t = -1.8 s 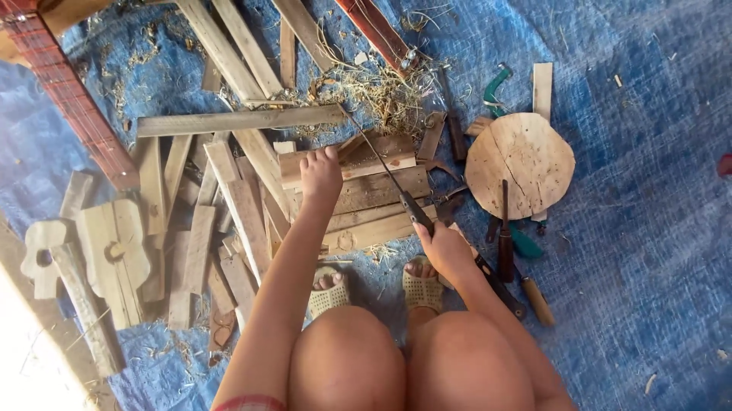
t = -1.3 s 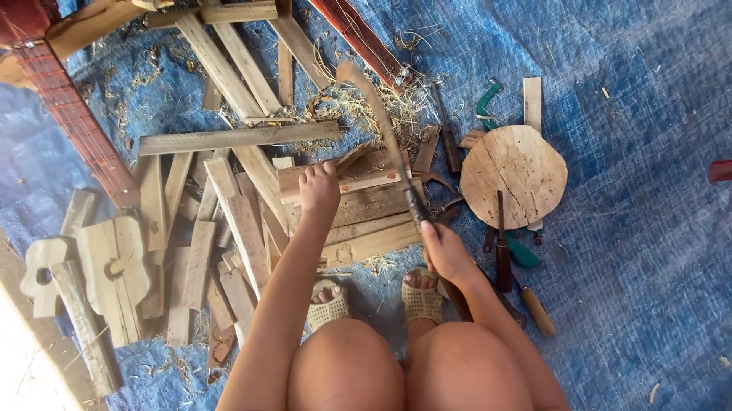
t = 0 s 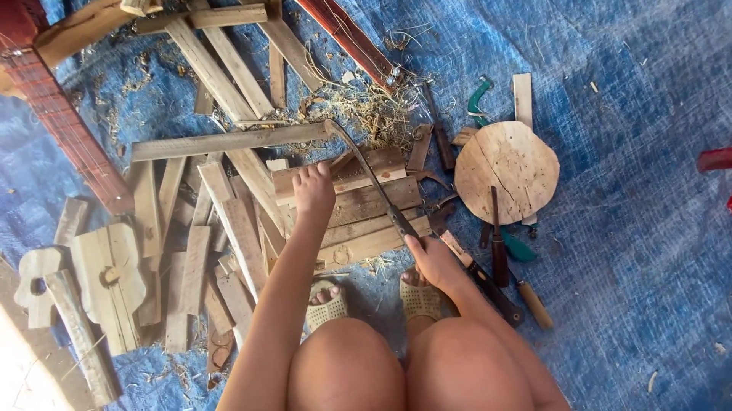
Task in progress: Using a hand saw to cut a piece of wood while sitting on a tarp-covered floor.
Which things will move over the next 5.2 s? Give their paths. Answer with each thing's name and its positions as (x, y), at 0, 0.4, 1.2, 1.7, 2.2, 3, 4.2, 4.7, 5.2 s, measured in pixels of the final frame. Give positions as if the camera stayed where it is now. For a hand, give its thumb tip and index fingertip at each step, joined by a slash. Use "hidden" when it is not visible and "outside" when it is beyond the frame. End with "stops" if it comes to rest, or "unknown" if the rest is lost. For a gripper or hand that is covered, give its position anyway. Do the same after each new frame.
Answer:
long hooked machete with dark handle: (393, 211) (402, 201) (387, 211) (393, 208) (400, 196) (393, 218) (395, 211) stops
right hand: (409, 239)/(413, 255) (413, 236)/(435, 240) (405, 237)/(407, 266) (403, 234)/(409, 266) (410, 231)/(409, 253) (407, 241)/(407, 265) (413, 237)/(422, 250) (410, 231)/(415, 256) (410, 235)/(416, 265)

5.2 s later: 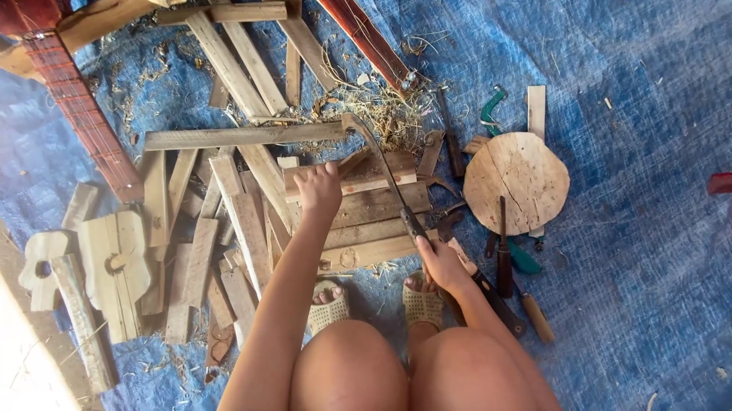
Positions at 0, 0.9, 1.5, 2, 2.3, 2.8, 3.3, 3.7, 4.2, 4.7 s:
long hooked machete with dark handle: (406, 211) (408, 211) (402, 216) (404, 214) (416, 198) (404, 214) (405, 213) (406, 215) (409, 214) (399, 220)
short thin brown piece of wood: (350, 162) (357, 174) (348, 162) (350, 162) (353, 162) (353, 166) (353, 161) (353, 161) (354, 177) (350, 171)
left hand: (329, 177)/(328, 177) (340, 181)/(338, 170) (331, 174)/(329, 173) (332, 173)/(332, 173) (332, 174)/(333, 174) (334, 176)/(336, 178) (336, 175)/(336, 176) (337, 179)/(333, 179) (350, 199)/(336, 183) (337, 182)/(334, 178)
right hand: (417, 241)/(421, 272) (420, 241)/(419, 267) (417, 244)/(420, 269) (420, 244)/(421, 265) (424, 235)/(422, 246) (417, 241)/(418, 263) (417, 241)/(422, 254) (420, 244)/(419, 266) stops

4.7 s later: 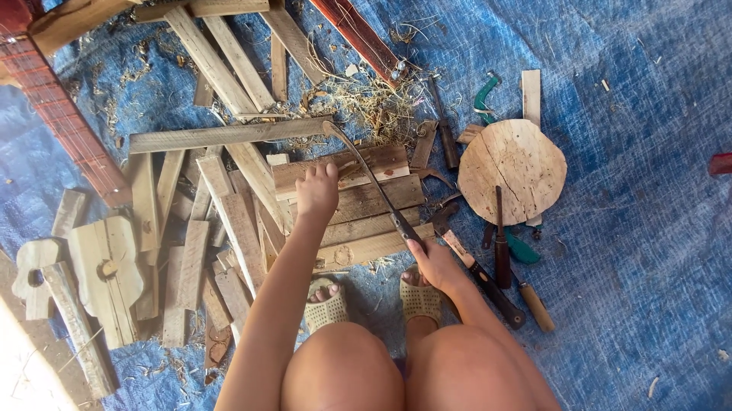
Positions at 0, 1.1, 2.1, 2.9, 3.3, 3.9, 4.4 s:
long hooked machete with dark handle: (396, 215) (389, 211) (390, 212) (397, 216) (409, 194) (391, 213) (389, 218)
right hand: (411, 241)/(415, 265) (405, 234)/(411, 256) (405, 238)/(407, 261) (413, 243)/(428, 251) (417, 234)/(424, 235) (408, 240)/(407, 262) (400, 244)/(407, 260)

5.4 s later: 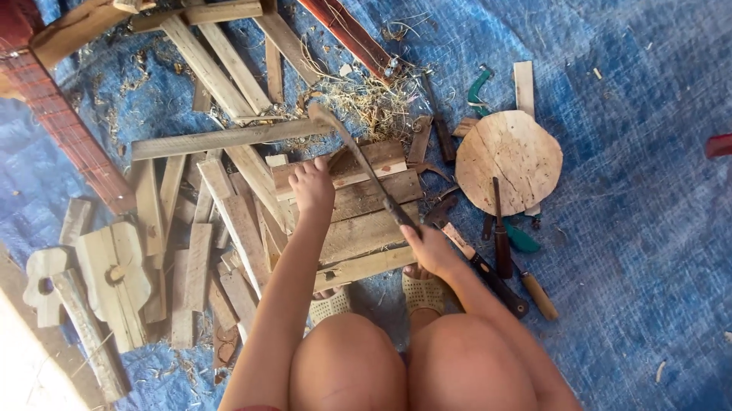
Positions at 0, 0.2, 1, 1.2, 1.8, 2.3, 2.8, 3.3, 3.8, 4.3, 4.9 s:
long hooked machete with dark handle: (389, 201) (392, 186) (388, 204) (388, 208) (387, 207) (382, 205) (382, 202) (377, 204) (378, 205) (379, 202) (389, 189)
right hand: (401, 229)/(409, 244) (405, 222)/(409, 230) (395, 229)/(407, 244) (401, 232)/(412, 246) (400, 229)/(411, 245) (402, 226)/(403, 255) (402, 222)/(399, 252) (392, 227)/(395, 252) (399, 218)/(396, 255) (393, 227)/(394, 257) (402, 218)/(404, 236)

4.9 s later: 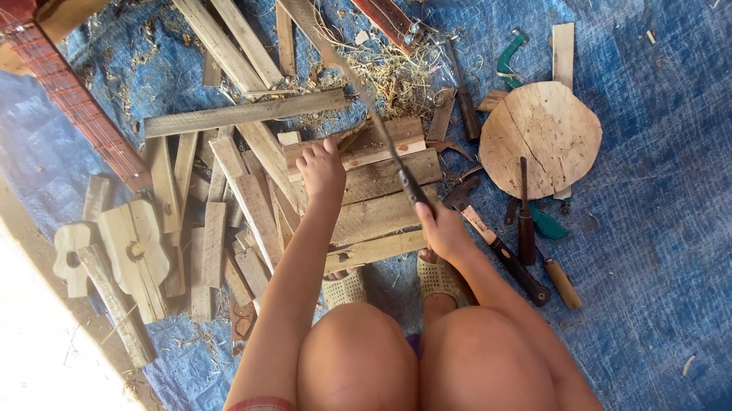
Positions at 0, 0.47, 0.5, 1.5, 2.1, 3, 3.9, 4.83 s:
long hooked machete with dark handle: (405, 174) (394, 186) (395, 186) (407, 167) (394, 196) (401, 182) (393, 192) (393, 191)
right hand: (417, 205)/(419, 223) (407, 211)/(416, 235) (408, 211)/(420, 230) (418, 204)/(420, 217) (423, 214)/(410, 244) (418, 210)/(418, 231) (425, 223)/(414, 232) (413, 211)/(416, 238)

